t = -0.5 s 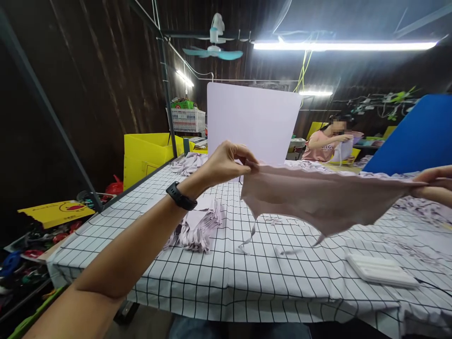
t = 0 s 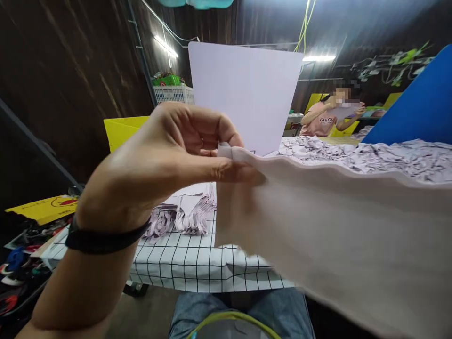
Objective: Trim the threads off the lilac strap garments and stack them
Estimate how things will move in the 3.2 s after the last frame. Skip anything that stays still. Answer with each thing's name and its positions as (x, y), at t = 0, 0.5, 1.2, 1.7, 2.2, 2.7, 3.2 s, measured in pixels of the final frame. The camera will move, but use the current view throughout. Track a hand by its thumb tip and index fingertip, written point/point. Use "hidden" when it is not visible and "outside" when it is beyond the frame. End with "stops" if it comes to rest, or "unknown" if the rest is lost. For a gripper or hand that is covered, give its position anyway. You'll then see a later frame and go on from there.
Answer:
lilac strap garment: (353, 235) (275, 233) (261, 221) (261, 223) (262, 222) (263, 221) (269, 219)
left hand: (255, 175)/(239, 166) (238, 210)/(235, 207) (302, 245)/(306, 236) (307, 250)/(307, 238) (306, 248)/(307, 236) (306, 247)/(308, 237) (309, 255)/(312, 255)

